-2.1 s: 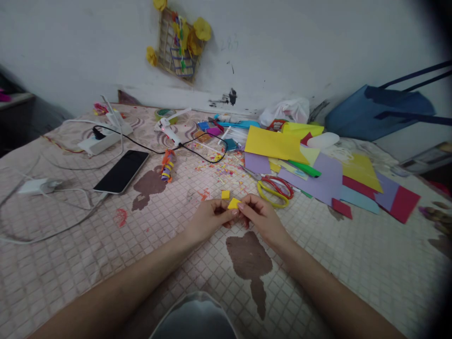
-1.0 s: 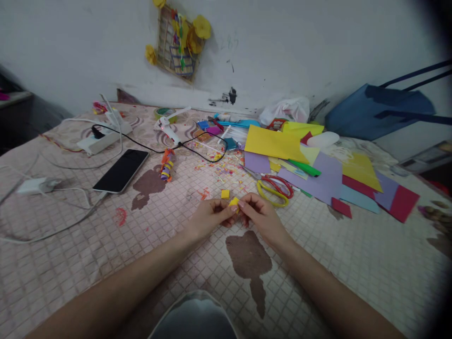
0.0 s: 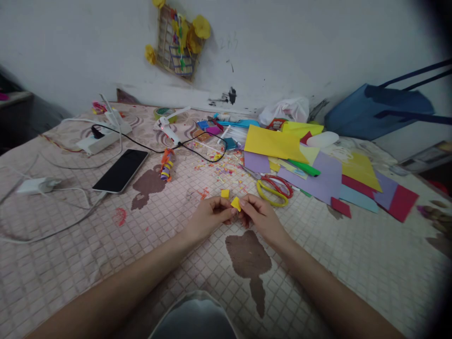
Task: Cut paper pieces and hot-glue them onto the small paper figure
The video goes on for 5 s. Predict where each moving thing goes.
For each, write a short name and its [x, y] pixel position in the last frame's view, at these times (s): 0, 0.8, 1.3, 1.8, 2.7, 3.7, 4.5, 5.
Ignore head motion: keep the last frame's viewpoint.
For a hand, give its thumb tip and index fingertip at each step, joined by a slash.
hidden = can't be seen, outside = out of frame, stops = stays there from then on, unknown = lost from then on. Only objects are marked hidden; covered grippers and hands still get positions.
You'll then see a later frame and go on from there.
red and yellow scissors: [270, 188] [270, 188] [270, 188] [267, 187] [232, 232] [230, 232] [231, 233] [234, 231]
small folded yellow paper: [236, 203] [233, 204] [238, 208] [229, 204] [206, 180] [208, 181] [209, 181] [213, 184]
left hand: [240, 212]/[234, 212] [237, 207]/[232, 212] [237, 209]/[237, 205] [231, 201]/[228, 202] [204, 178]/[203, 178] [209, 178]/[207, 179] [211, 180]/[209, 179] [214, 183]/[212, 183]
right hand: [239, 201]/[241, 213] [238, 203]/[240, 212] [236, 208]/[236, 216] [270, 190]/[274, 185] [251, 220]/[222, 248] [248, 216]/[220, 244] [245, 222]/[226, 246] [248, 213]/[227, 244]

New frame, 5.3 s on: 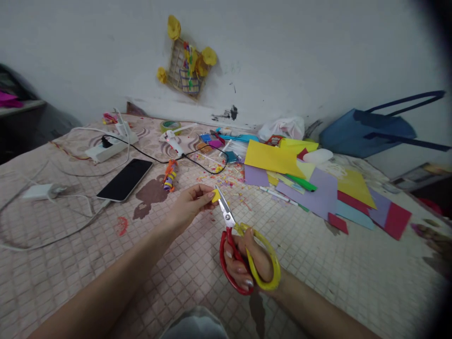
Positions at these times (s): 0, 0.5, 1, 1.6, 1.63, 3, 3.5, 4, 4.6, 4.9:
red and yellow scissors: [239, 241] [264, 211] [263, 211] [262, 211] [262, 211] [239, 239] stops
small folded yellow paper: [226, 205] [226, 205] [232, 212] [239, 222] [240, 221] [210, 184] stops
left hand: [216, 195]/[214, 195] [210, 193]/[212, 192] [228, 207]/[229, 207] [243, 216]/[242, 213] [243, 215]/[243, 211] [209, 188]/[209, 190] stops
right hand: [249, 227]/[230, 256] [273, 198]/[255, 217] [268, 198]/[254, 217] [242, 220]/[248, 217] [242, 219]/[248, 216] [245, 226]/[225, 251] stops

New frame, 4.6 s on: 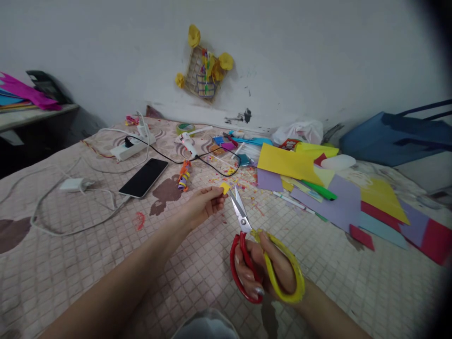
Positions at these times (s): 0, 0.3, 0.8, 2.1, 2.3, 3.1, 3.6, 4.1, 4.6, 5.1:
red and yellow scissors: [252, 245] [253, 245] [252, 246] [253, 249] [254, 249] [270, 203] stops
small folded yellow paper: [225, 188] [225, 188] [226, 189] [227, 198] [227, 200] [225, 197] [225, 195] [217, 199] [212, 196] [212, 196]
white marker pen: [286, 197] [286, 197] [286, 197] [286, 197] [286, 197] [300, 190] [306, 187] [263, 166] [245, 148] [231, 145]
left hand: [223, 192]/[224, 193] [223, 191]/[223, 193] [224, 192]/[223, 195] [227, 202]/[222, 204] [228, 204]/[223, 205] [225, 199]/[220, 201] [225, 197]/[220, 201] [217, 199]/[212, 204] [212, 196]/[208, 203] [212, 195]/[207, 202]
right hand: [259, 230]/[238, 256] [261, 230]/[239, 257] [260, 230]/[240, 258] [262, 237]/[245, 268] [262, 236]/[246, 267] [271, 208]/[274, 200] [304, 204]/[302, 205] [272, 175]/[270, 174] [246, 157]/[248, 154] [237, 148]/[235, 145]

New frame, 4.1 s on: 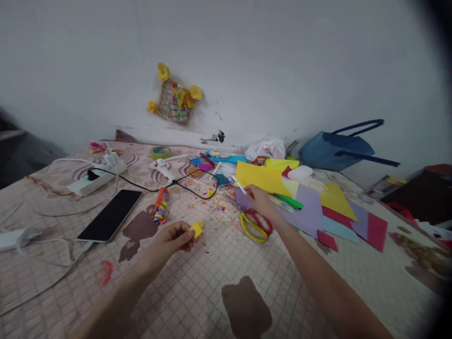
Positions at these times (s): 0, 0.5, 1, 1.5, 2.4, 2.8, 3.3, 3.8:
small folded yellow paper: [196, 231] [191, 228] [190, 228] [192, 230] [195, 232] [195, 233] [206, 236] [222, 240]
white marker pen: [239, 186] [221, 169] [208, 167] [217, 172] [239, 184] [234, 195] stops
white marker pen: hidden hidden hidden hidden [242, 186] [243, 191] [244, 200] [244, 200]
left hand: [196, 231]/[192, 237] [191, 229]/[188, 236] [191, 228]/[186, 236] [194, 230]/[189, 238] [197, 234]/[192, 240] [196, 234]/[192, 240] [207, 239]/[202, 242] [217, 236]/[214, 239]
right hand: [248, 193]/[247, 192] [224, 177]/[225, 173] [214, 170]/[213, 166] unknown

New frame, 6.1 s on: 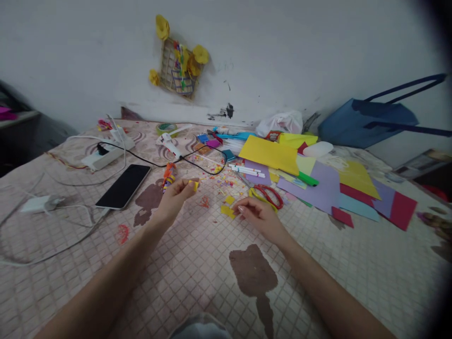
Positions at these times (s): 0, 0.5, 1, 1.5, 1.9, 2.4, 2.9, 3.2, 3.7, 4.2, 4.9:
small folded yellow paper: [196, 186] [226, 215] [227, 215] [228, 216] [229, 216] [230, 218] [229, 213] stops
left hand: [199, 184]/[198, 189] [230, 214]/[225, 217] [226, 212]/[224, 218] [230, 217]/[225, 219] [229, 216]/[227, 216] [228, 221]/[231, 219] [233, 218]/[231, 218] [231, 216]/[226, 217] [228, 216]/[221, 210] [229, 217]/[223, 209] [230, 218]/[225, 210]
right hand: [239, 208]/[234, 209] [228, 216]/[233, 220] [229, 217]/[234, 221] [230, 219]/[235, 220] [232, 218]/[233, 215] [234, 215]/[236, 216] [234, 214]/[236, 217] [233, 214]/[235, 218] [230, 216]/[231, 215] [232, 214]/[234, 220] [233, 214]/[235, 219]

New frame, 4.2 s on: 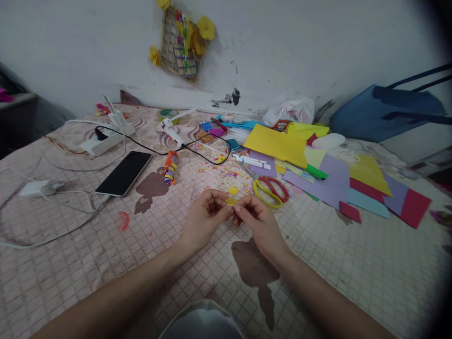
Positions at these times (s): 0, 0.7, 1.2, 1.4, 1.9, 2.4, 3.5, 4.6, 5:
small folded yellow paper: [231, 203] [231, 205] [231, 208] [232, 209] [256, 184] hidden [233, 203] stops
left hand: [233, 208]/[227, 199] [234, 209]/[229, 201] [237, 212]/[230, 218] [236, 211]/[231, 219] [219, 202]/[216, 210] [206, 198]/[204, 198] [228, 207]/[229, 201] [232, 208]/[229, 208] [231, 207]/[226, 204]
right hand: [236, 205]/[238, 211] [237, 205]/[239, 211] [239, 205]/[238, 213] [237, 206]/[240, 215] [251, 195]/[251, 201] [233, 204]/[230, 198] [239, 206]/[236, 204] [236, 206]/[239, 207] [235, 206]/[237, 209]

